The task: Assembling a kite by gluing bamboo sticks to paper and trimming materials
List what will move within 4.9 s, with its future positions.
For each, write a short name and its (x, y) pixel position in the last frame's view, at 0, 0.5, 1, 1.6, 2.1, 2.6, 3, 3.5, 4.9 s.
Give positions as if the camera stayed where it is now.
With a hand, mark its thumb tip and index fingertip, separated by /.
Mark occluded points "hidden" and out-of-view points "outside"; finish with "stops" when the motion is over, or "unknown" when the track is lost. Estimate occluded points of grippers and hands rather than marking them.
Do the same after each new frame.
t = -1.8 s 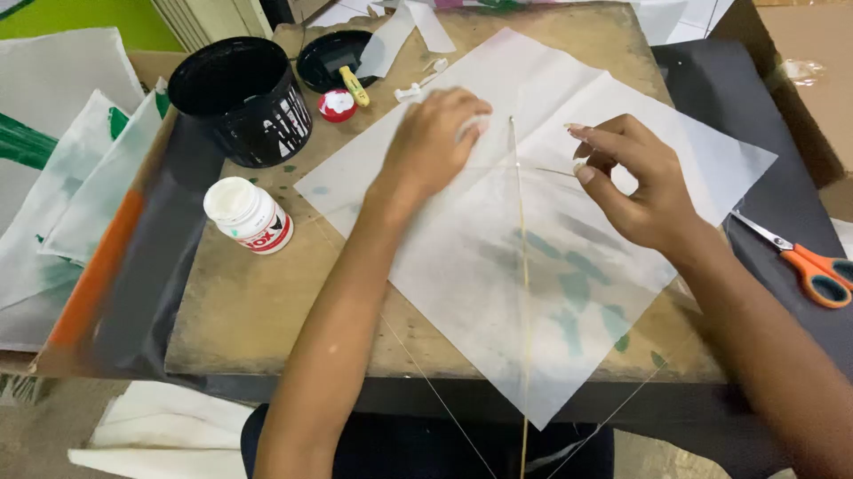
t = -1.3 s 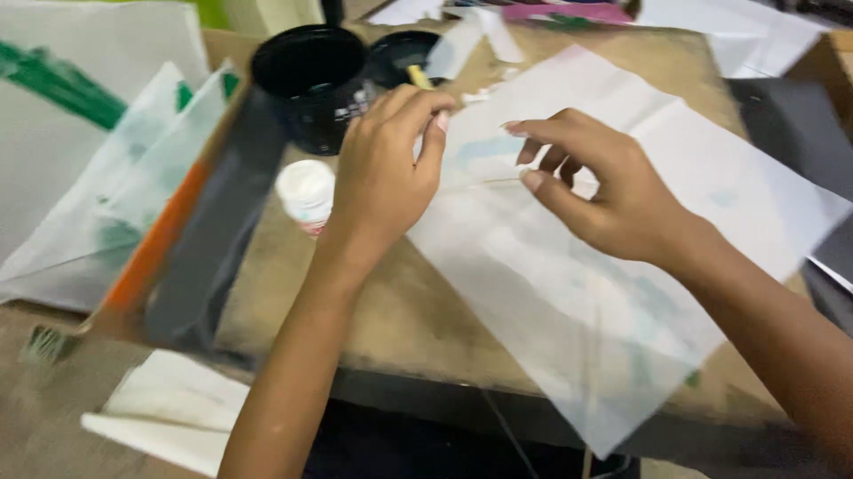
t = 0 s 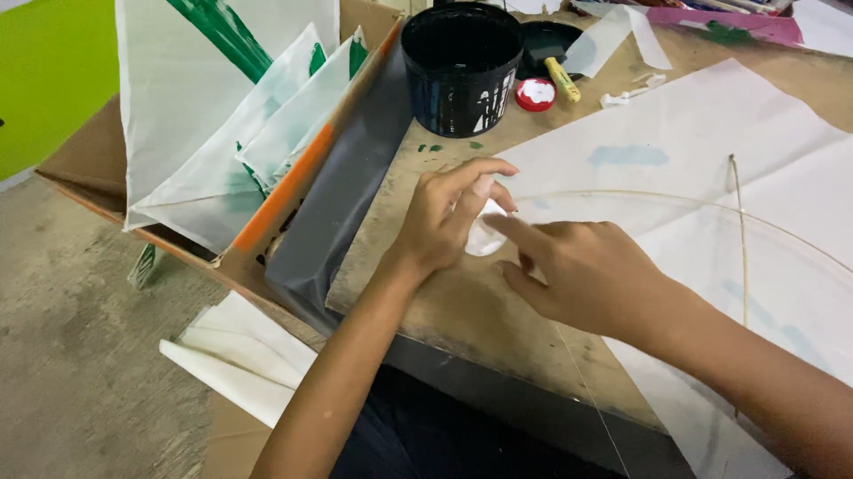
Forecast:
white glue jar with red label: (485, 229) (486, 227) (487, 225) (483, 216) (437, 193) stops
bamboo kite frame with string: (744, 273) (744, 273) (744, 273) (744, 273) (744, 273) (744, 273) (728, 290) (717, 294) (717, 292)
left hand: (488, 179)/(521, 173) (489, 189)/(519, 177) (484, 184)/(514, 175) (474, 167)/(505, 162) (436, 135)/(440, 114) (673, 189)/(674, 183) (685, 188)/(693, 181) (676, 210)/(685, 204) (686, 199)/(683, 206)
right hand: (513, 268)/(496, 227) (514, 286)/(498, 245) (520, 281)/(502, 247) (525, 270)/(500, 234) (619, 170)/(538, 198) (823, 204)/(753, 202) (788, 270)/(769, 215) (768, 285)/(736, 235) (782, 315)/(722, 303)

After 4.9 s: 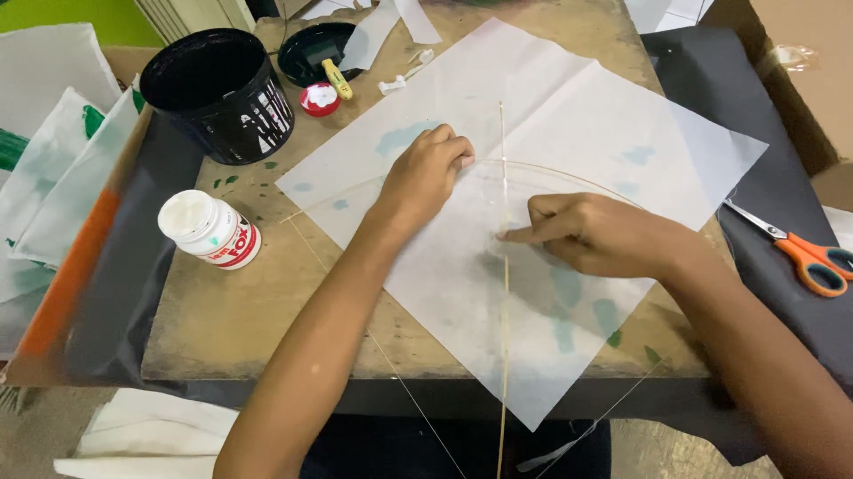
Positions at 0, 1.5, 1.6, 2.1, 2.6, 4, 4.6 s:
bamboo kite frame with string: (507, 234) (505, 232) (504, 232) (503, 231) (498, 211) (490, 215) (501, 214)
left hand: (466, 160)/(468, 166) (469, 158)/(468, 165) (468, 158)/(466, 166) (462, 160)/(460, 166) (446, 133)/(450, 143) (444, 137)/(445, 145) (453, 141)/(455, 146)
right hand: (547, 240)/(504, 245) (550, 211)/(507, 172) (553, 214)/(506, 180) (541, 241)/(491, 235) (537, 214)/(491, 187) (520, 217)/(492, 216) (529, 215)/(495, 172)

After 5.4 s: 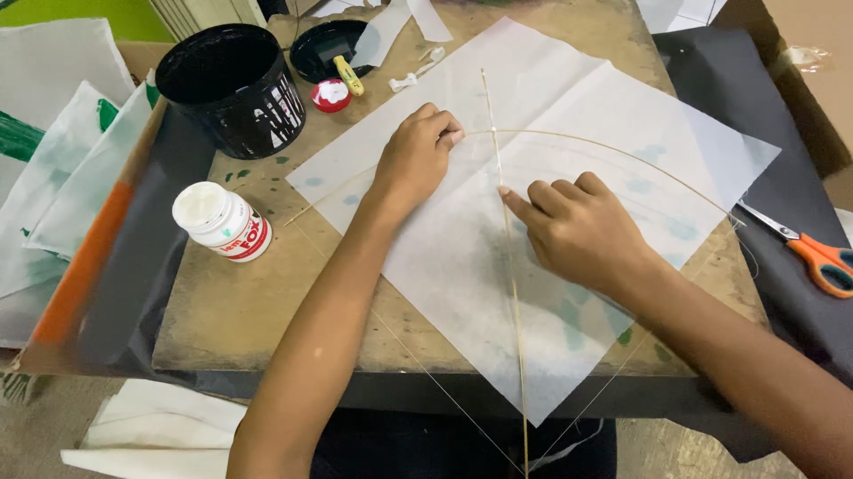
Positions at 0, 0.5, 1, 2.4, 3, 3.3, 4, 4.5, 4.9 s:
bamboo kite frame with string: (507, 209) (509, 211) (504, 209) (521, 179) (514, 171) (505, 165) (502, 156) (507, 156) (512, 151)
left hand: (454, 134)/(457, 140) (460, 138)/(462, 140) (456, 134)/(459, 141) (479, 137)/(461, 142) (524, 210)/(501, 231) (509, 206)/(503, 220) (507, 192)/(504, 208) (510, 188)/(507, 203) (509, 191)/(510, 207)
right hand: (538, 214)/(509, 198) (536, 213)/(511, 202) (547, 214)/(508, 205) (545, 217)/(505, 170) (556, 209)/(518, 146) (548, 199)/(513, 147) (544, 184)/(514, 160) (553, 172)/(513, 147) (556, 172)/(513, 136)

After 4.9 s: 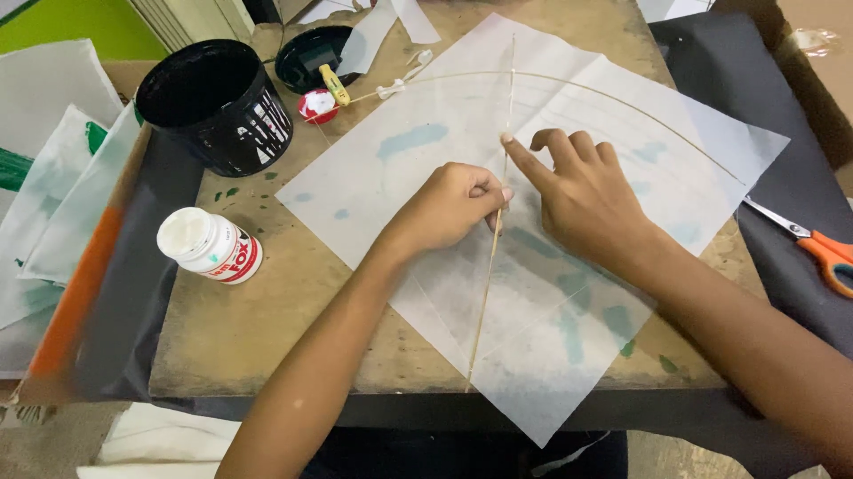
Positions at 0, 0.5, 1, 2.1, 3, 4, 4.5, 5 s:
white glue jar with red label: (211, 246) (211, 246) (211, 246) (211, 246) (211, 246) (219, 247) (250, 244) (266, 241)
bamboo kite frame with string: (507, 157) (517, 161) (513, 163) (504, 140) (498, 150) stops
left hand: (505, 199)/(508, 215) (511, 206)/(512, 221) (509, 204)/(508, 218) (501, 191)/(505, 188) (474, 148)/(473, 167) (182, 203)/(203, 192) (221, 195)/(273, 189) (256, 226)/(279, 194)
right hand: (554, 177)/(507, 141) (579, 164)/(527, 123) (570, 172)/(519, 140) (571, 163)/(527, 131) (533, 170)/(511, 134) (239, 265)/(209, 239) (310, 286)/(277, 261) (331, 283)/(308, 255)

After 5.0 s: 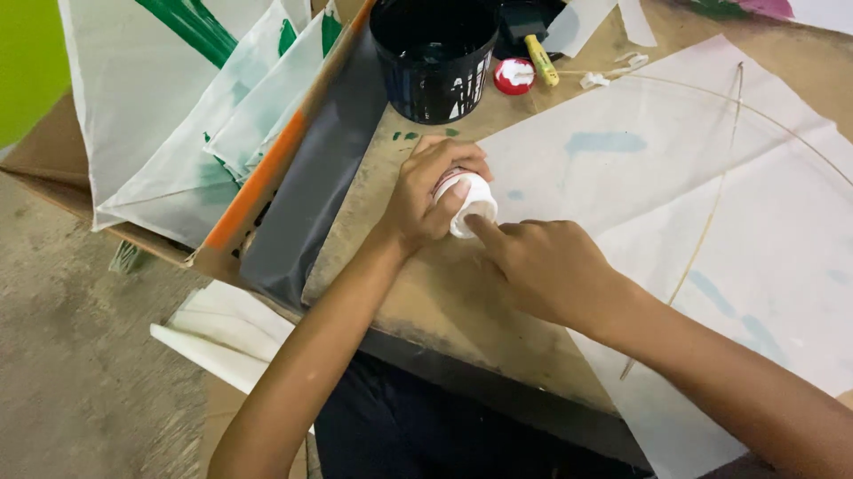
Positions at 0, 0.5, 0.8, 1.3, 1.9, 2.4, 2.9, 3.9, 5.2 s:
white glue jar with red label: (465, 202) (471, 215) (474, 216) (477, 206) (479, 204) (480, 205) (481, 205) (425, 165) (425, 165)
left hand: (470, 188)/(487, 161) (483, 210)/(499, 181) (487, 209)/(499, 175) (481, 185)/(500, 157) (483, 182)/(500, 152) (484, 178)/(499, 161) (480, 177)/(497, 158) (389, 118)/(409, 90) (699, 275)/(658, 268)
right hand: (498, 261)/(480, 225) (511, 266)/(497, 236) (511, 263)/(494, 242) (531, 252)/(504, 223) (534, 255)/(505, 228) (538, 264)/(504, 216) (531, 255)/(520, 237) (567, 209)/(504, 176) (741, 241)/(722, 184)

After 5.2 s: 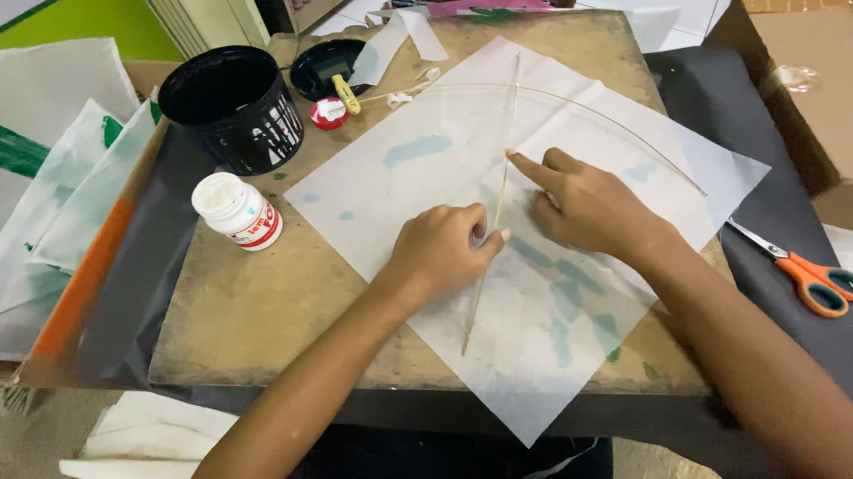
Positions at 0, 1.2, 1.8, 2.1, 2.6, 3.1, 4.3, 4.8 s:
bamboo kite frame with string: (507, 166) (508, 167) (504, 164) (501, 165) (505, 164) (507, 161) (519, 153) (519, 149)
left hand: (501, 238)/(475, 242) (487, 231)/(478, 249) (487, 226)/(476, 242) (483, 226)/(475, 242) (502, 240)/(482, 243) (485, 268)/(461, 286) (491, 243)/(478, 268) (498, 237)/(484, 253)
right hand: (543, 199)/(513, 156) (544, 197)/(509, 153) (543, 209)/(508, 162) (539, 209)/(495, 176) (540, 208)/(511, 157) (544, 206)/(507, 160) (556, 211)/(513, 171) (547, 217)/(506, 177)

